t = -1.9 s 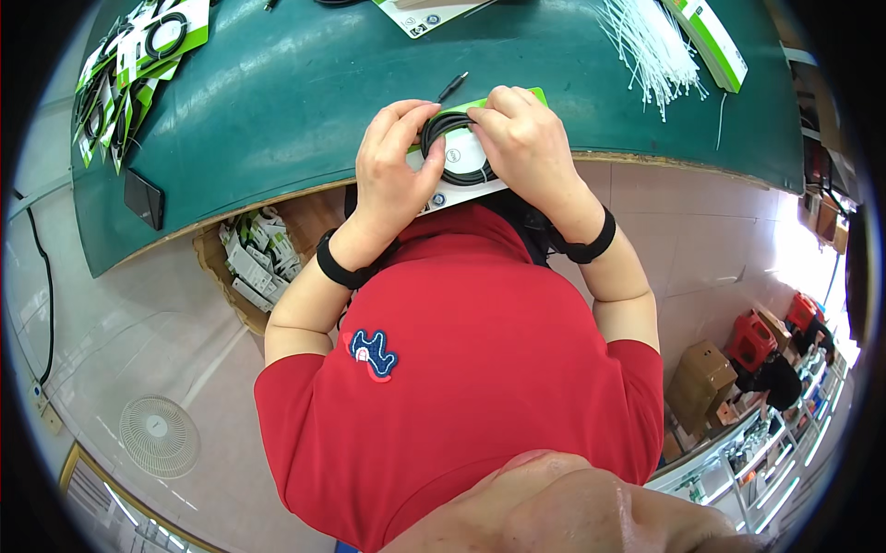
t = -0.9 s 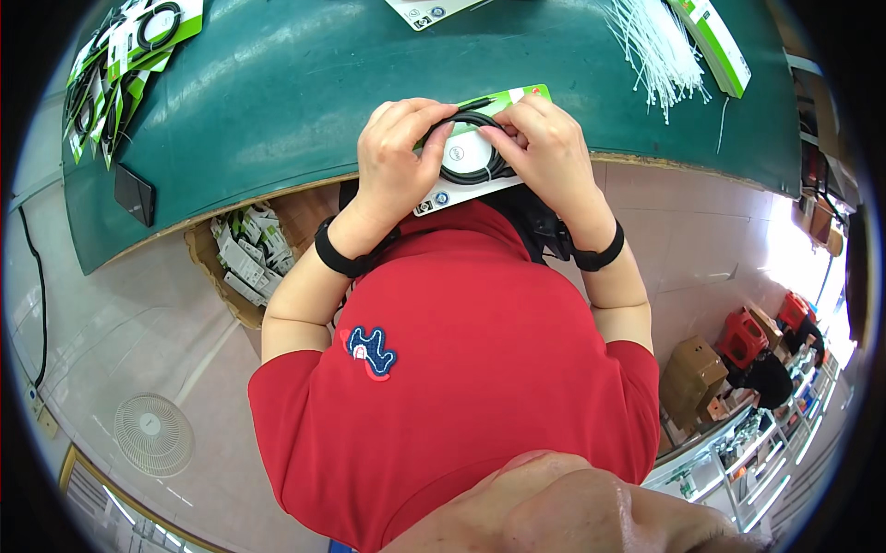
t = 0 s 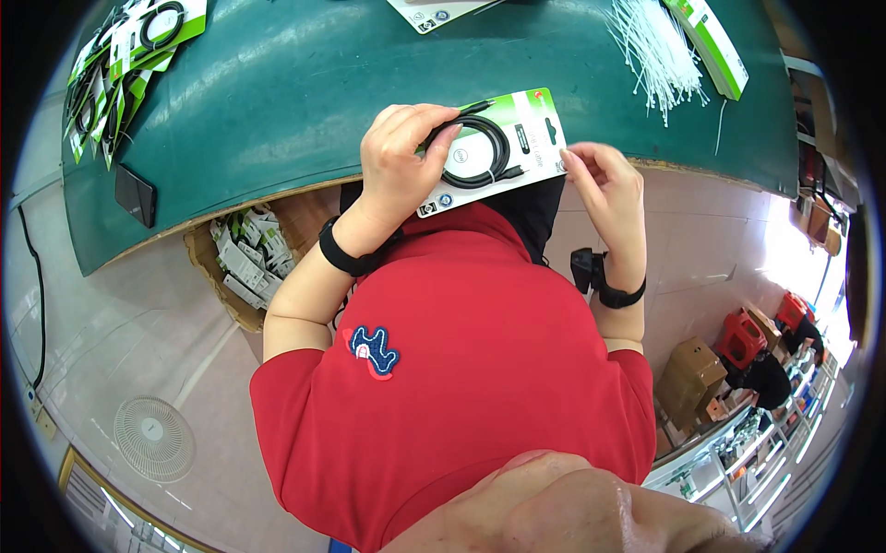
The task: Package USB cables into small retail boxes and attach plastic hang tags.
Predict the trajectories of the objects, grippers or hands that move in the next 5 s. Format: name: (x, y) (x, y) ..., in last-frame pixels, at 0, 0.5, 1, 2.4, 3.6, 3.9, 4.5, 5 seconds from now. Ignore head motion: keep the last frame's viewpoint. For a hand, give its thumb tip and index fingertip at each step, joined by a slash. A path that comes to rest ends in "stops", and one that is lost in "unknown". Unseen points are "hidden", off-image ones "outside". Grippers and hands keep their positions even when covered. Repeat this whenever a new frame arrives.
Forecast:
green and white retail card with coiled black USB cable: (482, 152) (487, 163) (479, 174) (493, 112) (487, 118) (487, 119) (490, 124) (488, 137)
white zip tie: hidden hidden hidden hidden (631, 111) (608, 83) (536, 55) (486, 60)
left hand: (453, 128)/(452, 117) (456, 133)/(457, 126) (455, 141)/(458, 132) (424, 130)/(454, 116) (425, 130)/(452, 119) (422, 134)/(448, 123) (422, 149)/(451, 134) (431, 170)/(451, 151)
right hand: (563, 156)/(569, 149) (544, 122)/(553, 107) (549, 168)/(554, 181) (609, 90)/(595, 78) (630, 97)/(648, 106) (637, 57)/(645, 66) (537, 21)/(539, 27) (483, 23)/(491, 30)

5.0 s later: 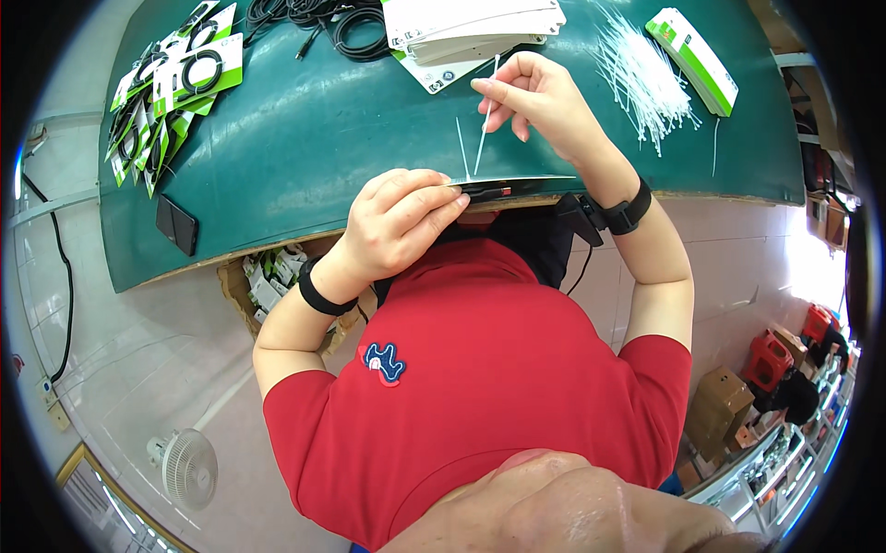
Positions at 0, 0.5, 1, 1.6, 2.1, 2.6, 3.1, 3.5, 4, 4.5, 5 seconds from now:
green and white retail card with coiled black USB cable: (490, 185) (489, 188) (491, 182) (490, 173) (483, 167) (480, 167) (478, 167) (486, 160) stops
white zip tie: (486, 116) (478, 122) (471, 174) (474, 195) (481, 162) (484, 159) (486, 160) (469, 175) (490, 192) (486, 197) (477, 194)
left hand: (443, 216)/(459, 199) (440, 209)/(460, 201) (443, 209)/(459, 194) (441, 189)/(460, 180) (451, 174)/(460, 165) (452, 173)/(461, 164) (454, 170)/(454, 164) (456, 164)/(454, 161) (454, 178)/(459, 170) (453, 175)/(455, 167) (453, 179)/(452, 174)
right hand: (480, 84)/(489, 87) (471, 92)/(481, 95) (456, 141)/(472, 143) (455, 136)/(471, 160) (524, 137)/(520, 121) (500, 171)/(504, 158) (500, 165)/(498, 153) (488, 216)/(473, 206) (490, 197)/(486, 192) (486, 199)/(492, 199) (483, 204)/(487, 200)

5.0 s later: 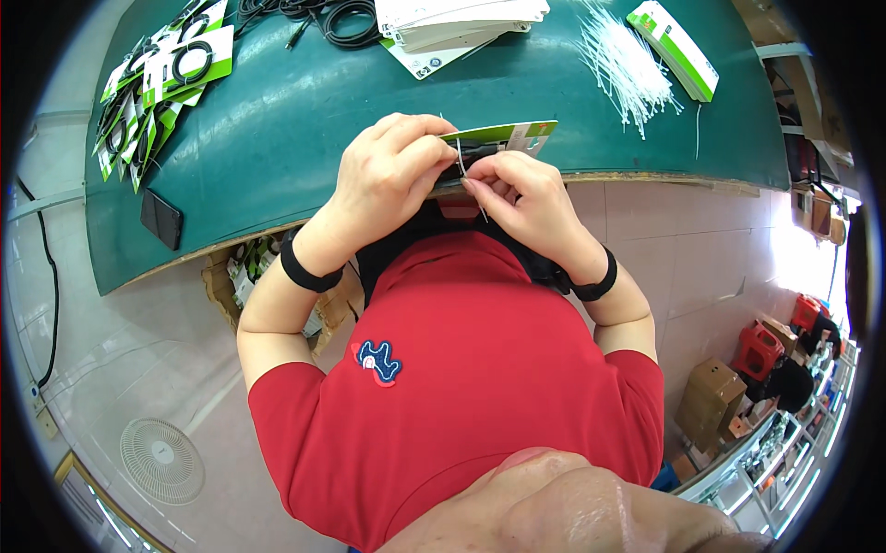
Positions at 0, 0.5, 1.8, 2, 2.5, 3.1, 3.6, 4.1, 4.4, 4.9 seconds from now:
green and white retail card with coiled black USB cable: (476, 144) (482, 176) (484, 185) (484, 184) (482, 172) (481, 163) (478, 160) (473, 221) (472, 235) (469, 232)
white zip tie: (465, 174) (468, 232) (464, 229) (470, 233) (484, 230) (475, 219) (475, 207) (469, 170) (467, 185) (463, 184)
left hand: (441, 159)/(441, 152) (437, 204)/(449, 200) (442, 217)/(454, 207) (442, 216)/(451, 206) (442, 196)/(444, 192) (439, 191)/(446, 181) (439, 181)/(446, 172) (460, 192)/(455, 186) (455, 205)/(451, 199) (454, 202)/(450, 194)
right hand: (472, 184)/(476, 180) (513, 229)/(515, 210) (461, 184)/(469, 187) (460, 180)/(467, 185) (500, 97)/(484, 102) (479, 191)/(474, 205) (477, 202)/(474, 204) (475, 181)/(475, 173) (472, 199)/(475, 189) (472, 193)/(479, 189)

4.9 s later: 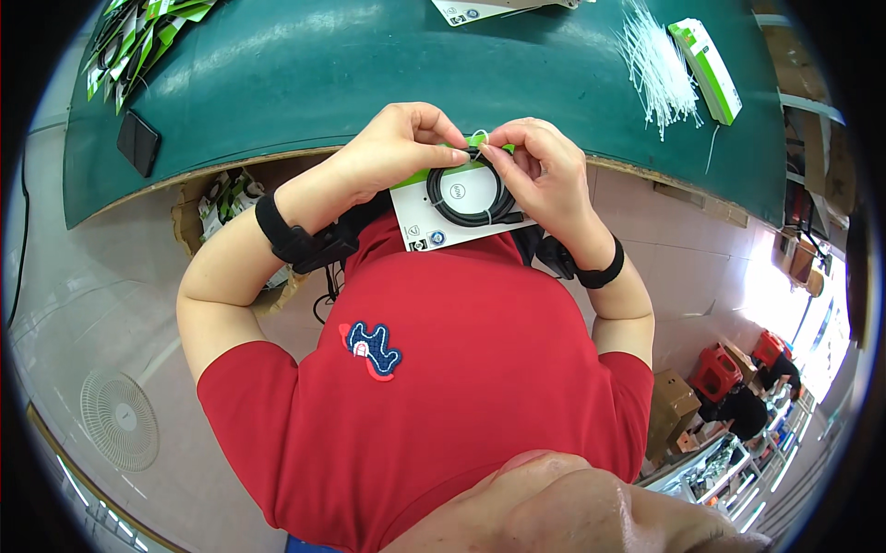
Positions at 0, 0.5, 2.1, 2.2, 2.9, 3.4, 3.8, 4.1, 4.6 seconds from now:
green and white retail card with coiled black USB cable: (476, 191) (479, 184) (529, 137) (531, 134) (484, 59) (476, 101) (469, 110) stops
white zip tie: (480, 138) (484, 142) (489, 106) (490, 104) (436, 45) (446, 98) (439, 113) (441, 110) hidden
left hand: (466, 156)/(461, 148) (468, 151)/(463, 143) (481, 113)/(483, 98) (479, 110)/(481, 93) (432, 60)/(429, 48) (445, 83)/(434, 58) (440, 83)/(434, 77) (436, 80)/(431, 76) (456, 149)/(455, 115)
right hand: (488, 150)/(497, 147) (490, 152)/(500, 145) (579, 121)/(547, 86) (577, 122)/(546, 86) (553, 91)/(554, 75) (496, 90)/(497, 70) (489, 97)/(479, 81) (491, 95)/(485, 85) (491, 98)/(488, 83)

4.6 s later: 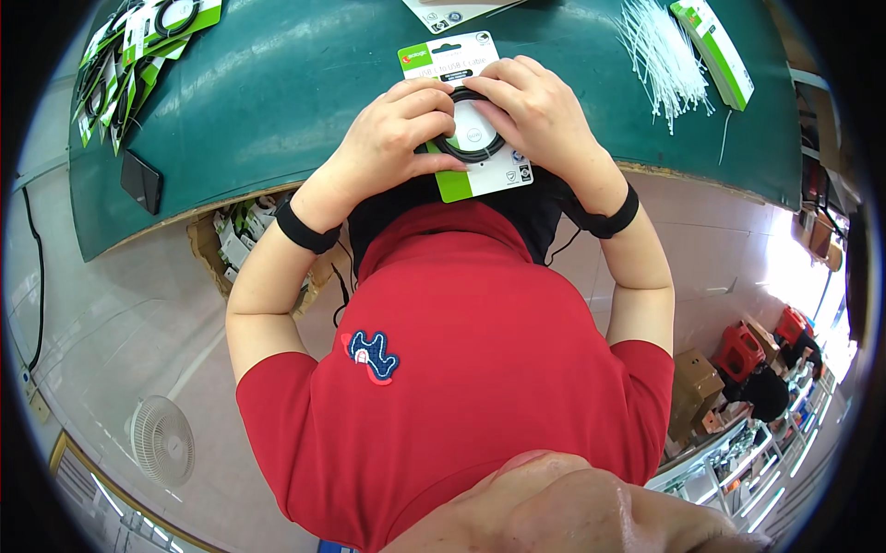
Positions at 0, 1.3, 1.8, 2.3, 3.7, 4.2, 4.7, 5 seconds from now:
green and white retail card with coiled black USB cable: (467, 119) (465, 117) (465, 115) (465, 116) (463, 113) (456, 103) (466, 137) (492, 212)
white zip tie: hidden hidden hidden hidden hidden (421, 112) (422, 162) (451, 147)
white zip tie: hidden hidden hidden hidden hidden hidden (625, 52) (630, 82)
left hand: (454, 162)/(448, 129) (450, 158)/(446, 136) (449, 159)/(446, 137) (448, 155)/(441, 139) (455, 151)/(454, 132) (440, 142)/(446, 126) (454, 187)/(466, 153) (468, 211)/(488, 192)
right hand: (485, 106)/(479, 91) (481, 97)/(470, 85) (505, 157)/(495, 145) (507, 147)/(499, 138) (493, 152)/(489, 137) (488, 159)/(490, 139) (626, 68)/(631, 72) (631, 76)/(635, 78)

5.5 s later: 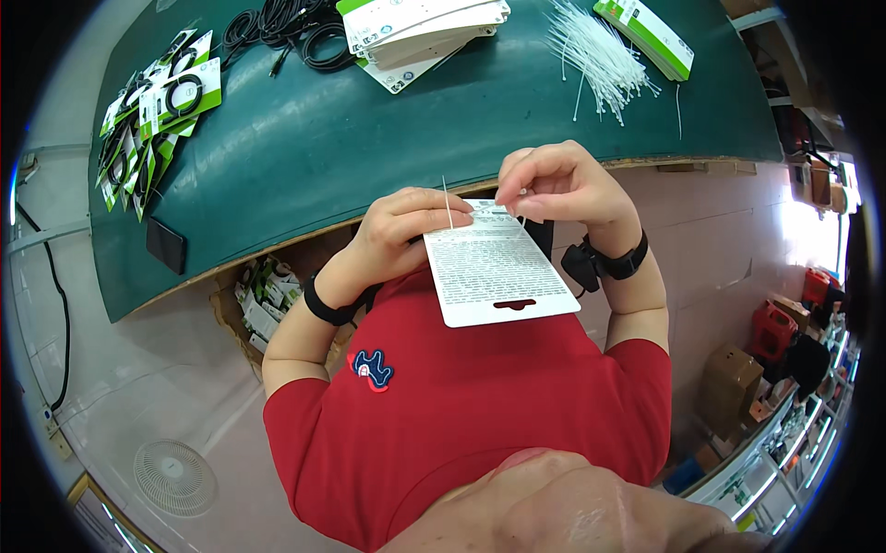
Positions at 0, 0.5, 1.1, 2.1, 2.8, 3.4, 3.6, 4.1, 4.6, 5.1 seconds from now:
green and white retail card with coiled black USB cable: (491, 263) (474, 273) (471, 264) (460, 269) (461, 267) hidden hidden hidden (466, 276) (416, 106)
white zip tie: (447, 203) (433, 216) hidden hidden hidden hidden hidden hidden hidden hidden
white zip tie: (522, 202) (478, 187) (477, 176) (472, 146) (466, 144) (470, 147) (473, 146) (471, 145) (466, 166) (439, 159)
right hand: (521, 212)/(502, 203) (480, 188)/(464, 194) (485, 137)/(479, 146) (479, 130)/(469, 123) (468, 136)/(461, 134) (472, 137)/(468, 135) (476, 137)/(471, 133) (469, 141)/(465, 138) (461, 179)/(461, 180) (496, 104)/(488, 97)

